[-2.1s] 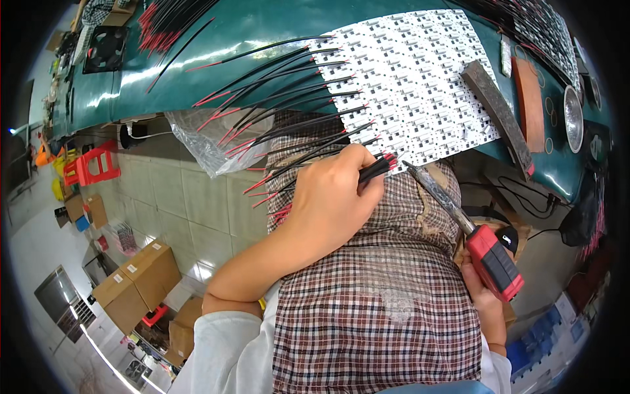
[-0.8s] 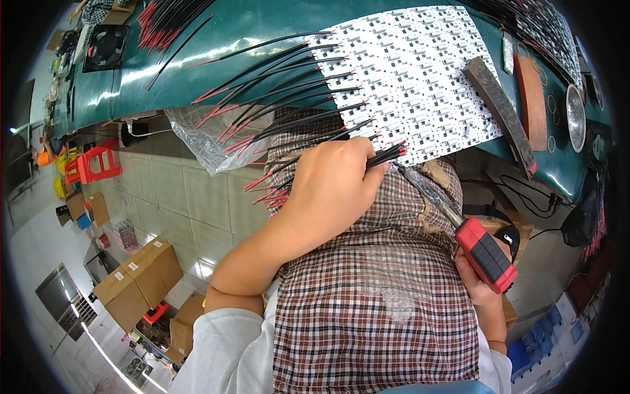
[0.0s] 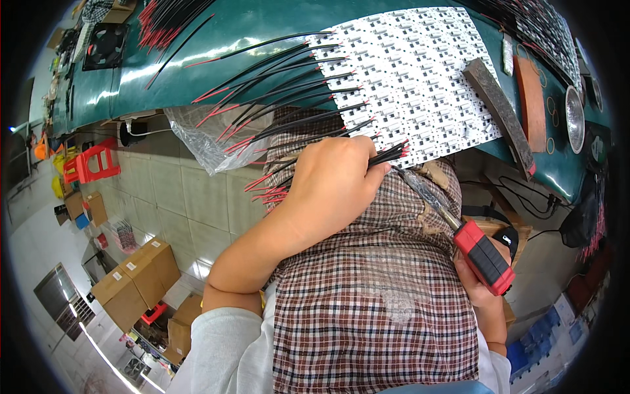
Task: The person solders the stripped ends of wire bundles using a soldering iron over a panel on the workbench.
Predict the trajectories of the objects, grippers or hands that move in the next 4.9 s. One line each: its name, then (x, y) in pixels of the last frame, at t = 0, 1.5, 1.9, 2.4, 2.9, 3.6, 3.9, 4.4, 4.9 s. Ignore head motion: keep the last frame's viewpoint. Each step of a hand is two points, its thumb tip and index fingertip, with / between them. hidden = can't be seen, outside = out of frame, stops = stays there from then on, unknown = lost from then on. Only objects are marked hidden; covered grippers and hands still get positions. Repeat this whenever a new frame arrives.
small bundle of black wires with red tips: (368, 162) (364, 177) (361, 181) (359, 179) (360, 177) (361, 169) (362, 165) (365, 166) (365, 170)
left hand: (387, 166)/(367, 165) (379, 171)/(365, 178) (379, 174)/(365, 178) (378, 170)/(364, 176) stops

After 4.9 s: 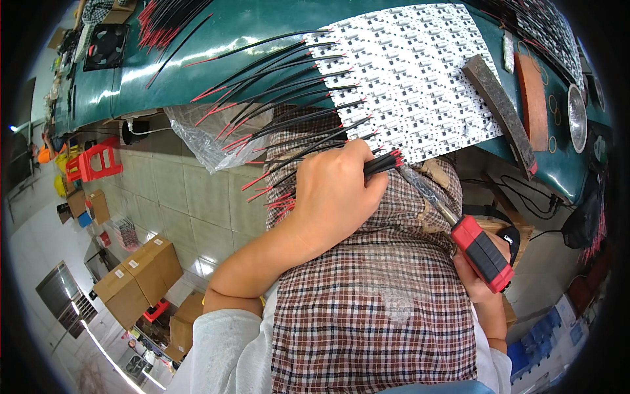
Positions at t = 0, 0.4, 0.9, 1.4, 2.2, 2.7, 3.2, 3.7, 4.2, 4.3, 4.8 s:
red and black soldering gun: (467, 231) (474, 237) (488, 228) (500, 210) (483, 114) (481, 124) (489, 134) (488, 142) (507, 142) (510, 142) (514, 152)
small bundle of black wires with red tips: (365, 168) (365, 172) (364, 168) (355, 152) (330, 46) (340, 56) (346, 58) (342, 53) (338, 48) (334, 45) (330, 59)
left hand: (376, 167)/(362, 171) (373, 169)/(362, 173) (377, 165)/(360, 170) (362, 144)/(357, 146) (353, 47)/(331, 47) (356, 56)/(339, 54) (357, 60)/(342, 59) (356, 60)/(343, 59) (354, 53)/(341, 54) (348, 42)/(338, 48) (352, 44)/(341, 40)
right hand: (452, 259)/(461, 245) (455, 262)/(466, 248) (465, 254)/(473, 240) (474, 242)/(481, 227) (470, 164)/(474, 137) (466, 175)/(470, 155) (474, 184)/(479, 163) (472, 194)/(476, 174) (481, 192)/(489, 172) (482, 192)/(487, 175) (491, 195)/(499, 178)

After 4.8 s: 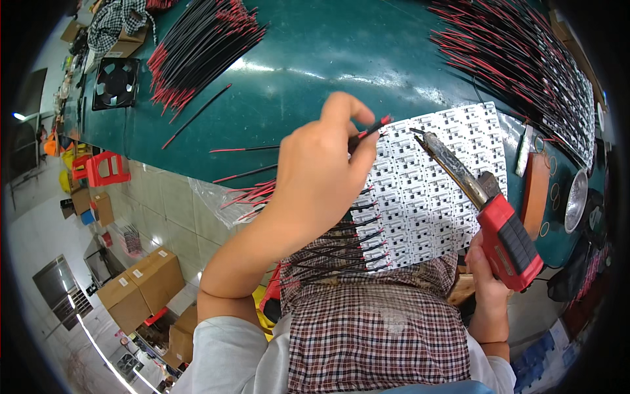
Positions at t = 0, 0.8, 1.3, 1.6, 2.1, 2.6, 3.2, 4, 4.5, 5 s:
red and black soldering gun: (494, 213) (468, 215) (471, 221) (472, 222) (486, 220) (489, 232) (476, 233) (478, 233) (473, 236) (523, 227)
small bundle of black wires with red tips: (352, 142) (370, 148) (367, 141) (369, 140) (363, 134) (363, 163) (372, 165) (377, 167) (377, 163) (377, 161)
left hand: (372, 130)/(363, 125) (380, 149)/(364, 152) (379, 150)/(371, 142) (376, 150)/(369, 142) (372, 137)/(368, 135) (374, 157)/(369, 150) (383, 169)/(371, 162) (381, 167)/(371, 168) (382, 168)/(374, 161) (381, 167)/(375, 160)
right hand: (470, 247)/(478, 233) (452, 253)/(457, 237) (452, 258)/(458, 241) (453, 259)/(458, 243) (461, 256)/(466, 245) (463, 266)/(468, 254) (455, 267)/(461, 253) (456, 266)/(462, 250) (453, 269)/(459, 252) (474, 266)/(498, 230)

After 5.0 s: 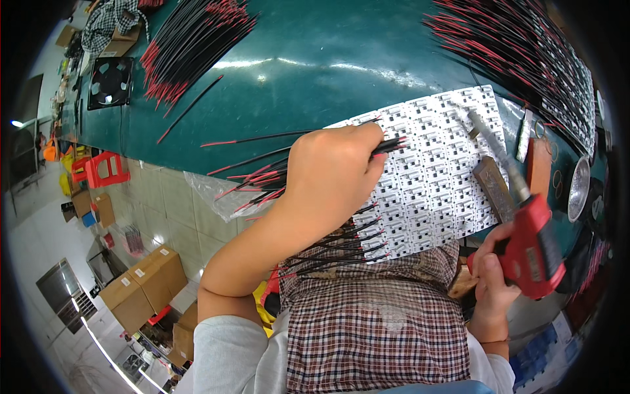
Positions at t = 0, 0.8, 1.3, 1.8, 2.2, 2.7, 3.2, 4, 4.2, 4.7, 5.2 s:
red and black soldering gun: (529, 217) (554, 277) (557, 265) (475, 238) (470, 234) (472, 236) (467, 235) (493, 234) (492, 229) (486, 224) (481, 233)
small bundle of black wires with red tips: (373, 150) (338, 148) (365, 168) (367, 172) (372, 173) (374, 169) (372, 168) (152, 184) (173, 143) (200, 106) (356, 181)
left hand: (378, 156)/(371, 148) (353, 139)/(357, 123) (383, 163)/(372, 165) (379, 169)/(370, 169) (379, 170)/(370, 172) (378, 167)/(374, 165) (378, 169)/(370, 165) (58, 149)/(95, 123) (115, 119)/(148, 93) (221, 68)/(225, 63) (375, 179)/(359, 174)
right hand: (478, 258)/(503, 220) (603, 248)/(590, 166) (551, 289)/(562, 202) (451, 269)/(458, 251) (447, 266)/(453, 245) (450, 268)/(458, 246) (449, 265)/(455, 245) (461, 264)/(468, 252) (464, 259)/(469, 249) (461, 255)/(467, 247) (456, 265)/(462, 257)

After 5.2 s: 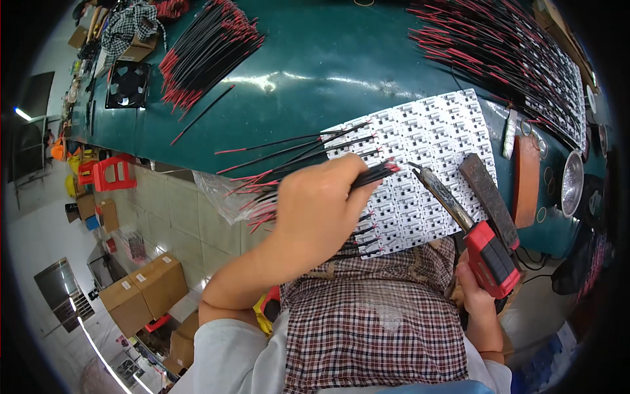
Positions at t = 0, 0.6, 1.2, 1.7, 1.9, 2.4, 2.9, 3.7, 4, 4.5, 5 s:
red and black soldering gun: (478, 235) (465, 245) (469, 247) (465, 248) (463, 248) (482, 247) (478, 259) (463, 260) (461, 258) (464, 262) (471, 263)
small bundle of black wires with red tips: (354, 180) (366, 182) (373, 182) (373, 179) (373, 180) (369, 167) (367, 195) (371, 200) (372, 201) (376, 194) (378, 192)
left hand: (372, 178)/(357, 174) (380, 184)/(369, 182) (379, 185)/(370, 181) (383, 185)/(374, 176) (383, 185)/(373, 177) (382, 172)/(373, 167) (373, 190)/(377, 176) (384, 196)/(375, 194) (383, 197)/(376, 194) (384, 193)/(378, 194) (385, 191)/(378, 193)
right hand: (454, 268)/(460, 260) (443, 274)/(450, 256) (447, 276)/(454, 256) (447, 274)/(453, 258) (447, 275)/(453, 259) (455, 276)/(461, 267) (453, 285)/(459, 274) (445, 285)/(451, 269) stops

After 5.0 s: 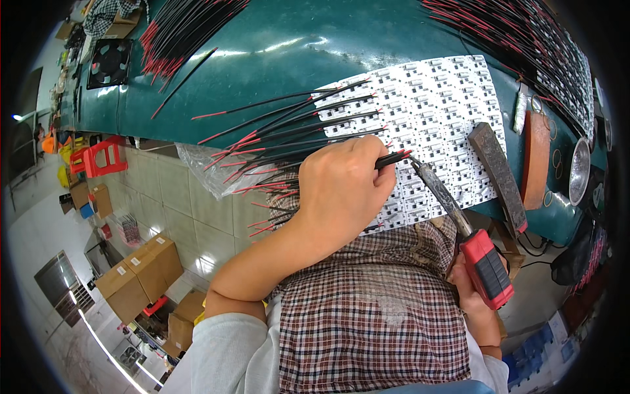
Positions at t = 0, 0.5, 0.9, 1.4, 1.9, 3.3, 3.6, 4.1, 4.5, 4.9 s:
red and black soldering gun: (476, 245) (482, 243) (482, 254) (468, 250) (473, 254) (466, 255) (476, 256) (482, 257) (473, 263) (468, 259)
small bundle of black wires with red tips: (377, 163) (365, 142) (369, 179) (376, 178) (382, 178) (381, 167) (382, 167) (377, 152) (378, 193) (379, 191)
left hand: (385, 162)/(377, 163) (376, 146)/(367, 143) (390, 177)/(373, 176) (388, 177)/(376, 179) (390, 177)/(378, 181) (385, 175)/(379, 172) (387, 176)/(379, 172) (379, 156)/(370, 155) (393, 192)/(381, 193) (392, 188)/(382, 190)
right hand: (449, 270)/(456, 255) (453, 268)/(460, 257) (454, 274)/(463, 261) (447, 273)/(455, 262) (449, 275)/(458, 262) (446, 276)/(456, 263) (453, 276)/(461, 265) (453, 279)/(461, 268) (453, 280)/(463, 267) (448, 281)/(455, 270)

